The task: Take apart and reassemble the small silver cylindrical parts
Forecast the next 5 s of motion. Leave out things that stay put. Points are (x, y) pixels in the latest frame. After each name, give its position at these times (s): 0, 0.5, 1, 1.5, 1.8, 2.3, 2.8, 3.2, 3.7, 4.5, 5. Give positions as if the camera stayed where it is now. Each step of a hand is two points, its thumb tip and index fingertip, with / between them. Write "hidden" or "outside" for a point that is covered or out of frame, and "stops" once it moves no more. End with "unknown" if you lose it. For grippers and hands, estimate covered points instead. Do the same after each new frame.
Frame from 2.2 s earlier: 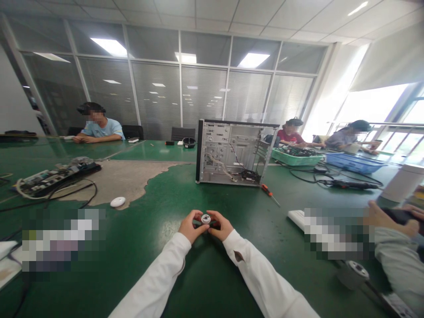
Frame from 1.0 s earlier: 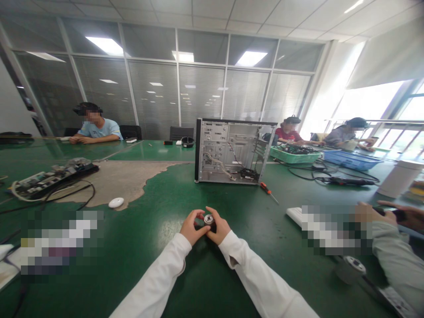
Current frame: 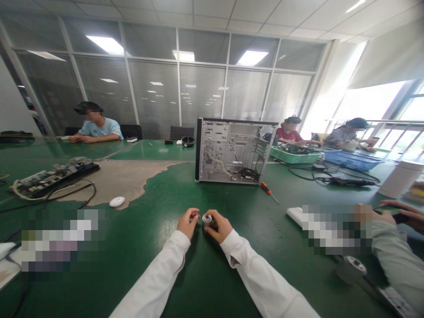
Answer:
silver cylindrical motor housing: (207, 222) (211, 219) (213, 218) (215, 218) (216, 217) (207, 222) (204, 222) stops
right hand: (209, 230)/(206, 217) (214, 212)/(217, 213) (216, 210)/(212, 217) (216, 210)/(211, 218) (217, 210)/(212, 218) (209, 220)/(211, 213) (211, 232)/(204, 217) (211, 232)/(205, 224) (211, 232)/(205, 224) (206, 216)/(204, 216) (215, 210)/(211, 210)

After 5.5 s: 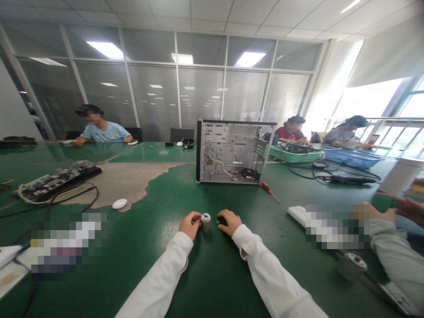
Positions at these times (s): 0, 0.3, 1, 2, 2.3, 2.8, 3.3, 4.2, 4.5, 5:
silver cylindrical motor housing: (205, 223) (205, 223) (205, 223) (205, 223) (207, 226) (331, 279) (343, 260) (313, 246) stops
left hand: (200, 220)/(202, 218) (200, 220)/(202, 218) (200, 220)/(203, 218) (201, 221)/(203, 219) (206, 230)/(210, 221) (208, 226)/(210, 218) stops
right hand: (220, 227)/(218, 218) (221, 224)/(218, 220) (220, 220)/(217, 220) (229, 222)/(219, 213) (216, 236)/(207, 220) (318, 277)/(328, 258) (341, 266)/(354, 261) (224, 231)/(216, 219) (228, 234)/(221, 235) (338, 244)/(339, 240)

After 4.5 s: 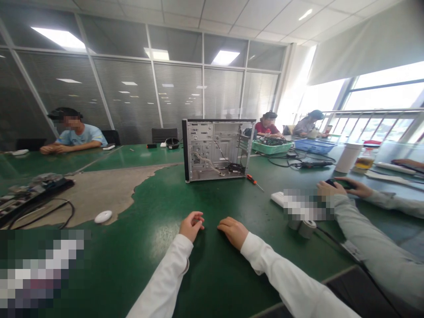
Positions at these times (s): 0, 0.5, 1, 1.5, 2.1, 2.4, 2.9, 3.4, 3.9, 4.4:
silver cylindrical motor housing: (306, 229) (306, 229) (306, 229) (303, 225) (247, 212) (202, 217) (202, 218) (203, 217) (204, 216) (204, 220)
left hand: (202, 222)/(203, 216) (201, 222)/(203, 215) (201, 222)/(203, 216) (201, 222)/(203, 216) (200, 222)/(202, 216) (197, 224)/(200, 215) (195, 222)/(199, 216) (195, 226)/(200, 216) (204, 231)/(202, 211) (204, 225)/(206, 212)
right hand: (223, 228)/(217, 230) (312, 219)/(312, 216) (311, 220)/(311, 219) (295, 222)/(293, 208) (250, 216)/(244, 209) (205, 225)/(196, 209) (203, 227)/(199, 212) (204, 221)/(207, 208) (205, 215)/(209, 207) (207, 212)/(207, 211)

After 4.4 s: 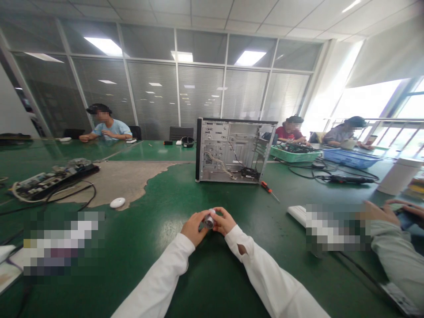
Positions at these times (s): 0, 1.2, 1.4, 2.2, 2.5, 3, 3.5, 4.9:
silver cylindrical motor housing: (209, 221) (201, 216) (201, 216) (202, 216) stops
left hand: (207, 226)/(212, 213) (205, 217)/(201, 214) (204, 217)/(199, 215) (207, 220)/(201, 219) (207, 223)/(200, 220) (206, 224)/(202, 218) (209, 228)/(207, 220) (209, 230)/(205, 210)
right hand: (212, 213)/(213, 212) (212, 214)/(208, 223) (213, 213)/(210, 220) (214, 215)/(213, 208) (211, 217)/(210, 209) (208, 223)/(205, 216) (210, 223)/(208, 211) (207, 224)/(205, 215)

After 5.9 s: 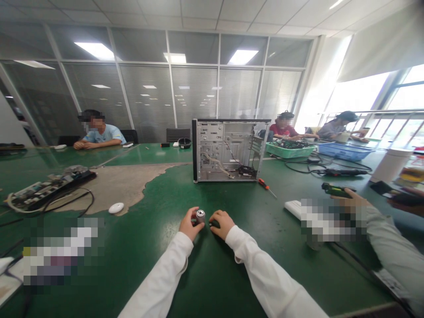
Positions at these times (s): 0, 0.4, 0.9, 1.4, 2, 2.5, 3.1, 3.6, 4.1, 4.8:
silver cylindrical motor housing: (199, 217) (199, 217) (197, 220) (201, 219) (208, 228) (308, 264) (327, 249) stops
left hand: (203, 224)/(199, 209) (202, 224)/(199, 210) (198, 230)/(197, 217) (201, 227)/(201, 216) (204, 235)/(206, 228) (203, 231)/(206, 228) (198, 223)/(202, 220) stops
right hand: (213, 228)/(210, 222) (222, 224)/(218, 216) (223, 225)/(220, 218) (216, 228)/(209, 220) (212, 237)/(209, 221) (301, 269)/(307, 255) (292, 254)/(292, 239) (213, 229)/(205, 232) (333, 243)/(337, 237) (336, 242)/(336, 236)

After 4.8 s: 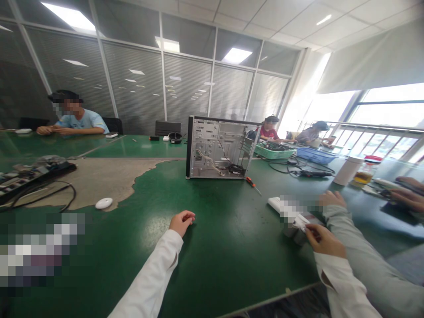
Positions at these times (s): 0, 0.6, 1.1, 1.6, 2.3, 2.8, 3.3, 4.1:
silver cylindrical motor housing: (290, 230) (290, 230) (290, 230) (257, 223) (211, 215) (197, 211) stops
right hand: (308, 231)/(308, 226) (308, 234)/(308, 228) (301, 231)/(302, 220) unknown

